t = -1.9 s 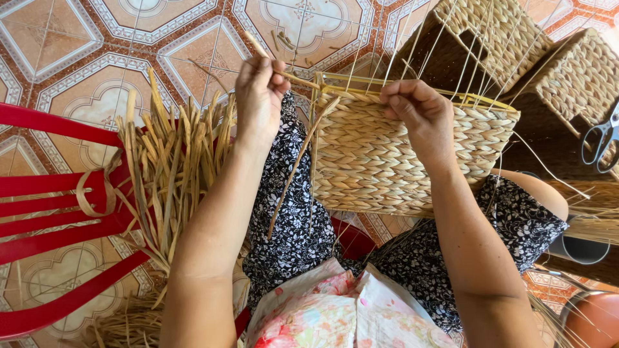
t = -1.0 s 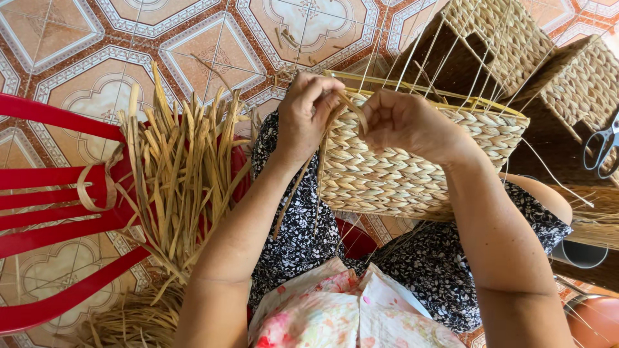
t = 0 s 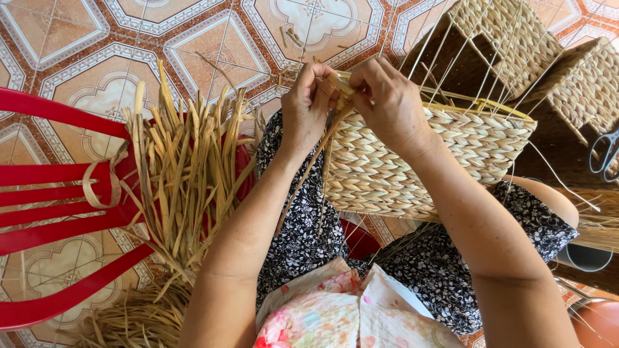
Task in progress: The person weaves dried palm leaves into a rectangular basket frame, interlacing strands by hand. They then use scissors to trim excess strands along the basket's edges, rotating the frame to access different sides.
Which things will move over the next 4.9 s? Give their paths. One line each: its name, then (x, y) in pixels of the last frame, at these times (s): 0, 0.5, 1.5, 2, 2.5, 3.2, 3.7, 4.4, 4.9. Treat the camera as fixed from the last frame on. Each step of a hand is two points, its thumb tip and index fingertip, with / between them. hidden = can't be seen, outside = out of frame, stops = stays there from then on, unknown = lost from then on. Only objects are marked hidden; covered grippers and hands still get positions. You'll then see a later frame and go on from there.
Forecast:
long dried palm leaf strand: (305, 172) (305, 172) (305, 172) (305, 172) (305, 172) (320, 118) (331, 93) (372, 65) (365, 56)
left hand: (334, 79)/(336, 79) (336, 88)/(336, 83) (354, 97)/(339, 86) (334, 91)/(339, 89) (354, 109)/(340, 96) (340, 95)/(342, 100) (333, 94)/(332, 96) (350, 87)/(338, 91) (352, 95)/(342, 77)
right hand: (355, 91)/(362, 85) (344, 101)/(355, 93) (355, 91)/(351, 95) (367, 93)/(352, 88) (382, 91)/(371, 93) (375, 93)/(369, 96) (362, 94)/(347, 81) (397, 42)/(398, 35) (364, 45)/(361, 44)

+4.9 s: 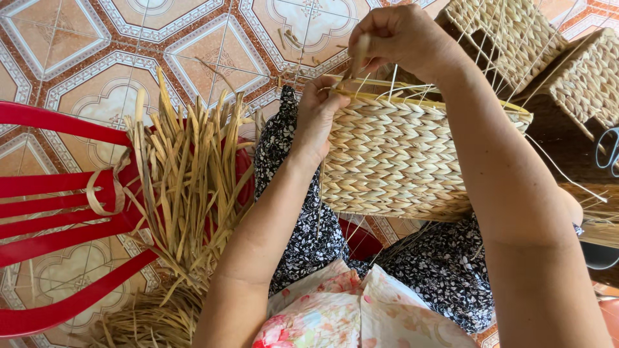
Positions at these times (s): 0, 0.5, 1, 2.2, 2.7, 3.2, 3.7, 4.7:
long dried palm leaf strand: (358, 58) (362, 52) (355, 61) (358, 60) (351, 65) (350, 67) (340, 81) (379, 84)
left hand: (348, 97)/(337, 79) (351, 100)/(335, 74) (352, 103)/(331, 73) (355, 99)/(343, 97) (354, 103)/(345, 97) (356, 97)/(344, 99) (338, 91)/(334, 83) (348, 99)/(358, 83)
right hand: (357, 46)/(354, 45) (360, 37)/(361, 35) (357, 67)/(353, 63) (354, 88)/(349, 87) (358, 88)/(348, 90) (361, 105)/(344, 95) (344, 87)/(347, 85) (398, 74)/(396, 70)

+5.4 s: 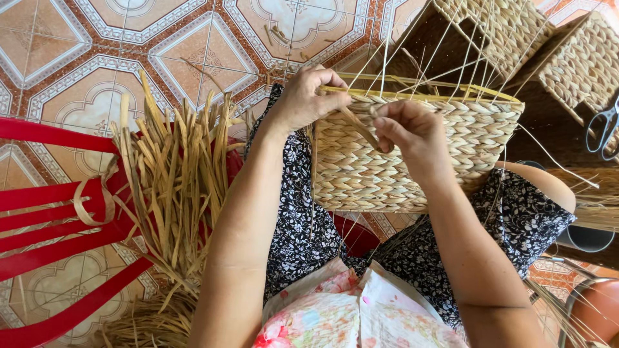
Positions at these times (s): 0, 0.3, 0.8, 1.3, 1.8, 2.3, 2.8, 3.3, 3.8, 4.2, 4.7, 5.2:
woven rectangular basket with yellow frame: (410, 148) (409, 150) (411, 151) (407, 150) (408, 149) (407, 148) (408, 149) (403, 152) (403, 154) (396, 154) (394, 149) (388, 140)
long dried palm leaf strand: (362, 128) (359, 128) (344, 114) (337, 107) (343, 103) (342, 105) (337, 102) hidden hidden hidden hidden hidden
left hand: (350, 102)/(340, 99) (351, 102)/(341, 100) (341, 92)/(338, 103) (333, 81)/(342, 90) (345, 94)/(351, 95) (341, 81)/(342, 82) (336, 84)/(355, 78) (325, 83)/(337, 75) (344, 96)/(347, 95) (343, 64)/(341, 74) (349, 86)/(346, 90) (315, 80)/(312, 60)
right hand: (378, 120)/(377, 120) (371, 110)/(378, 100) (355, 118)/(356, 100) (355, 122)/(354, 99) (355, 105)/(368, 105) (356, 111)/(365, 100) (407, 114)/(404, 118) (402, 119)/(398, 118) (405, 119)/(401, 119) (487, 120)/(484, 120) (596, 208)/(590, 206) outside

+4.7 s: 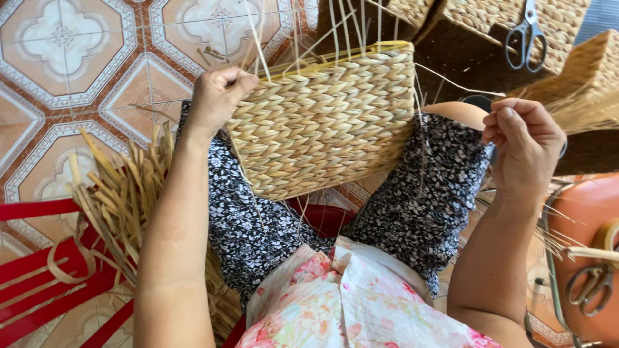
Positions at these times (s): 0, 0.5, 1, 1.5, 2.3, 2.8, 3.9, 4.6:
woven rectangular basket with yellow frame: (321, 121) (310, 116) (295, 116) (297, 116) (312, 109) (315, 102) stops
blue-gray handled scissors: (527, 31) (527, 31) (520, 22) (520, 15) (455, 60) (448, 61) (438, 62) (459, 69)
left hand: (255, 79)/(256, 83) (218, 84)/(211, 67) (212, 81)/(206, 66) (206, 82)/(200, 68) (385, 59)/(381, 49) (405, 43)/(395, 40) (409, 40)/(401, 40) (372, 84)/(374, 86)
right hand: (505, 107)/(500, 107) (551, 60)/(552, 52) (518, 49)/(522, 36) (521, 43)/(540, 24) (471, 82)/(472, 37) (457, 84)/(451, 42) (448, 86)/(444, 44) (477, 92)/(466, 48)

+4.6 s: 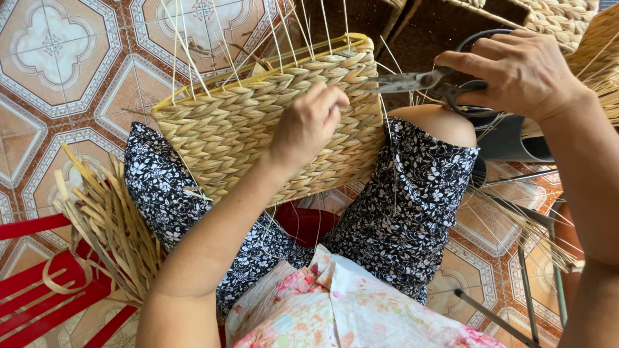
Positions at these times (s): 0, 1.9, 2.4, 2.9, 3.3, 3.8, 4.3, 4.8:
woven rectangular basket with yellow frame: (277, 121) (277, 121) (289, 121) (271, 141) (276, 136) (287, 131) (309, 113) outside
blue-gray handled scissors: (433, 80) hidden hidden outside outside (486, 11) stops
left hand: (338, 102)/(340, 105) (139, 112)/(136, 101) (181, 152)/(171, 146) (174, 165)/(170, 157) (181, 160)/(174, 162) (190, 149)/(195, 148) (189, 137)/(196, 139) outside

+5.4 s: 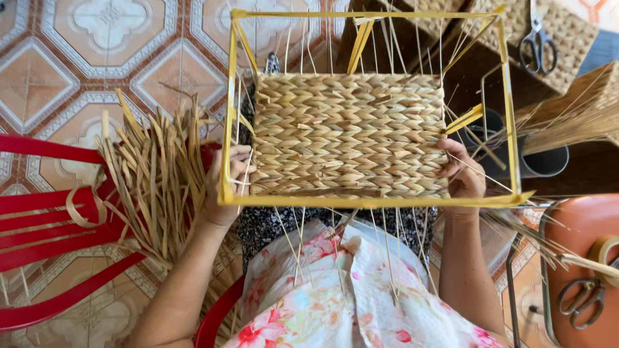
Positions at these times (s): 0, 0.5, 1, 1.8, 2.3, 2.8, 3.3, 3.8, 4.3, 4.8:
woven rectangular basket with yellow frame: (352, 130) (341, 136) (341, 139) (368, 93) (341, 133) (347, 128) (343, 133) stops
blue-gray handled scissors: (537, 41) (537, 41) (547, 27) (567, 92) (487, 112) (467, 88) (452, 87) (473, 81) (454, 77) (455, 77)
left hand: (249, 167)/(248, 164) (261, 164)/(245, 152) (258, 170)/(242, 150) (301, 110)/(307, 95) (408, 88)/(407, 88) (405, 85)/(408, 87) (414, 86)/(409, 87) (411, 66)/(408, 65) (402, 71)/(406, 75) (403, 59)/(406, 54)
right hand: (459, 164)/(446, 174) (539, 90)/(531, 85) (551, 43)/(555, 30) (542, 139)/(560, 110) (496, 150)/(499, 118) (479, 129)/(474, 93) (464, 130)/(452, 89) (474, 129)/(477, 88) (463, 121)/(456, 78) (462, 116)/(455, 79)

